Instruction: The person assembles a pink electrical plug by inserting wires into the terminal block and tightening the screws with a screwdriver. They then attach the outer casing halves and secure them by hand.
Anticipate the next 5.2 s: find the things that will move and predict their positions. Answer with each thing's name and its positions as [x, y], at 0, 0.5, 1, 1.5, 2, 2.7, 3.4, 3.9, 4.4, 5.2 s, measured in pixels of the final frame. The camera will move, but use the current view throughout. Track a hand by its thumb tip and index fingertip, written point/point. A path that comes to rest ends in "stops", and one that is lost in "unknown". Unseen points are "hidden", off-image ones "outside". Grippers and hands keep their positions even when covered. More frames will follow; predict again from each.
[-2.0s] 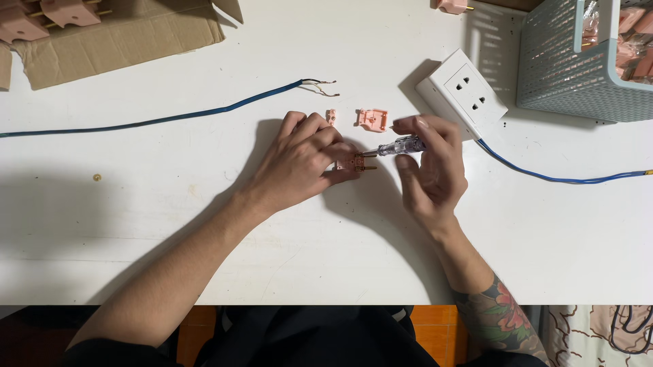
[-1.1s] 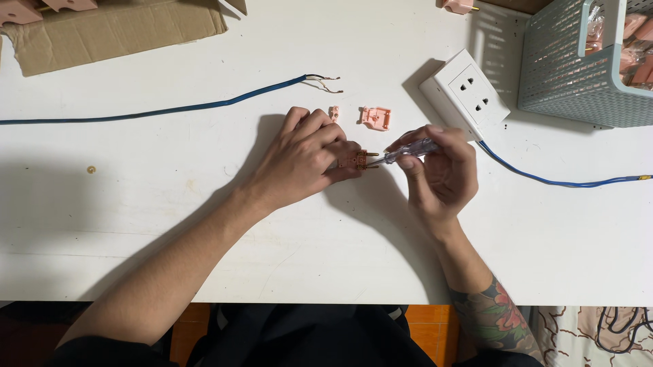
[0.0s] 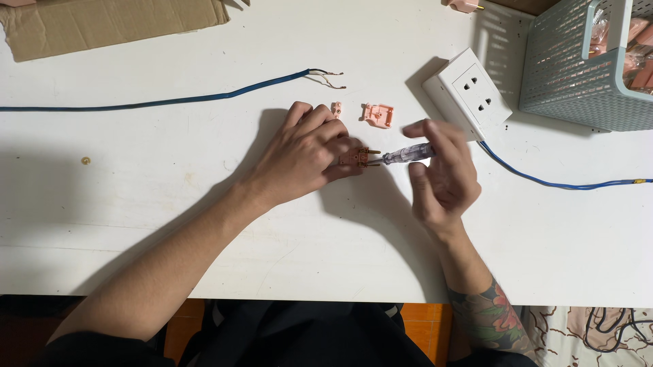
clear-handled screwdriver: [403, 155] [403, 158] [437, 95] [413, 113] stops
pink plug half with brass terminals: [356, 157] [356, 157] [354, 157] [354, 157] [354, 157] [354, 157] [352, 151] [353, 145] stops
dark blue cable with stripped wire ends: [171, 101] [171, 101] [171, 101] [171, 101] [118, 145] [141, 131] [146, 125] [129, 126] stops
left hand: [361, 168]/[353, 149] [360, 169]/[353, 150] [362, 177]/[368, 97] [329, 82]/[342, 61] [350, 131]/[377, 117] [352, 151]/[356, 99] [355, 167]/[372, 118] [352, 152]/[369, 117] [355, 153]/[370, 117] [350, 150]/[363, 117]
right hand: [412, 162]/[427, 124] [410, 168]/[421, 131] [457, 122]/[468, 115] [427, 131]/[431, 117] [375, 131]/[376, 126] [394, 142]/[393, 137] [376, 151]/[377, 149] [367, 160]/[366, 152] [368, 157]/[363, 147] [368, 151]/[364, 142]

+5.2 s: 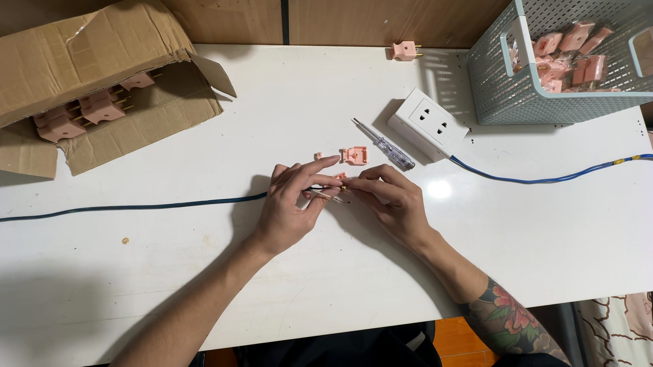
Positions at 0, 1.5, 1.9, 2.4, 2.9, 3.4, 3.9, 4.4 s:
left hand: [335, 189]/[337, 162] [330, 183]/[343, 166] [332, 183]/[345, 166] [332, 192]/[340, 165] [331, 192]/[336, 180] [332, 189]/[336, 181] stops
right hand: [352, 187]/[346, 181] [352, 182]/[351, 175] [346, 184]/[344, 177] [353, 179]/[347, 174] [357, 179]/[349, 174] [356, 180]/[349, 176] [362, 179]/[357, 180] [384, 153]/[386, 144]

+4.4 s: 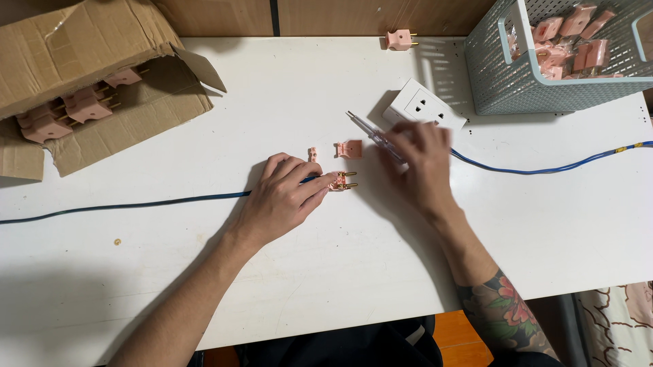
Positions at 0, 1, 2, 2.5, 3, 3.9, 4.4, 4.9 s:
clear-handled screwdriver: [377, 138] [391, 154] [376, 164] [350, 159] [350, 164] [351, 164] [352, 161] [358, 162]
right hand: [379, 147]/[381, 137] [390, 155]/[392, 134] [367, 173]/[382, 150] [347, 160]/[345, 132] [358, 165]/[347, 144] [343, 170]/[346, 148] [354, 163]/[348, 144] [349, 165]/[359, 145]

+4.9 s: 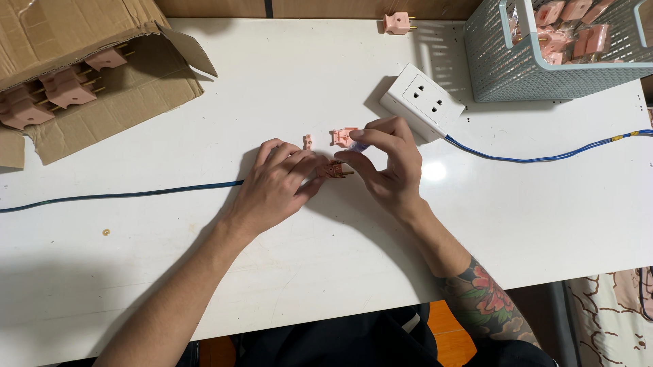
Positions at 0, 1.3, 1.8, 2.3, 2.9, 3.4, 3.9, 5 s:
clear-handled screwdriver: [354, 149] [349, 148] [355, 148] [356, 150] [354, 149] [365, 145] [381, 117] [368, 124]
left hand: [322, 177]/[318, 170] [323, 176]/[322, 170] [322, 177]/[322, 172] [324, 176]/[319, 174] [322, 176]/[318, 173] [321, 176]/[320, 172] [324, 182]/[324, 179] [330, 186]/[332, 178]
right hand: [345, 152]/[355, 131] [345, 150]/[348, 128] [350, 150]/[352, 130] [362, 148]/[354, 125] [355, 152]/[352, 132] [347, 146]/[363, 128] [380, 125]/[395, 117] [340, 187]/[344, 180]

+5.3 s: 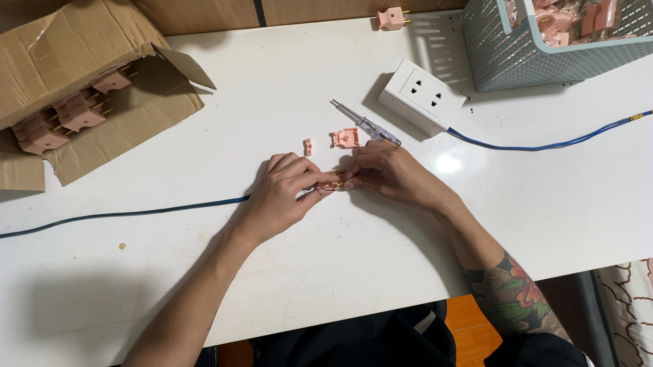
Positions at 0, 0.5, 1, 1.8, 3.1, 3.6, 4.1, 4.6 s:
pink plug half with brass terminals: [330, 182] [329, 177] [326, 174] [326, 174] [328, 171] stops
left hand: [329, 187]/[335, 182] [330, 183]/[326, 182] [330, 184]/[326, 179] [323, 177]/[322, 177] [323, 174]/[326, 174] stops
right hand: [345, 189]/[348, 184] [342, 182]/[340, 178] [340, 179]/[334, 175] [337, 176]/[331, 171] [340, 172]/[337, 167] stops

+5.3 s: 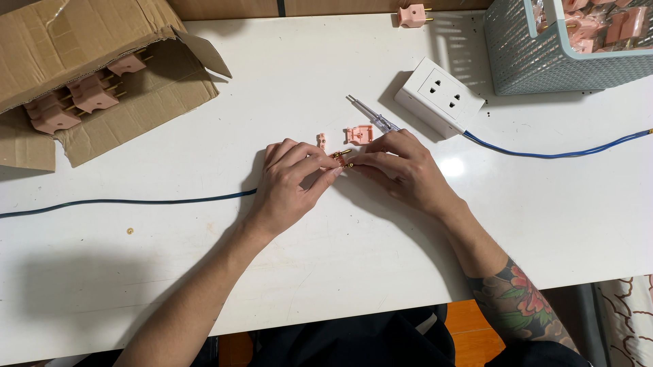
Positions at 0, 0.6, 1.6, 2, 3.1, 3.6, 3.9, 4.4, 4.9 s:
brass plug pin: [349, 165] [349, 165] [350, 162] [358, 183] stops
right hand: [356, 167]/[351, 162] [355, 167]/[351, 162] [361, 164]/[355, 159] [343, 173]/[345, 165] [351, 166]/[353, 158] [355, 170]/[354, 163] [353, 174]/[351, 166] [349, 176]/[348, 169] [348, 171]/[349, 166]

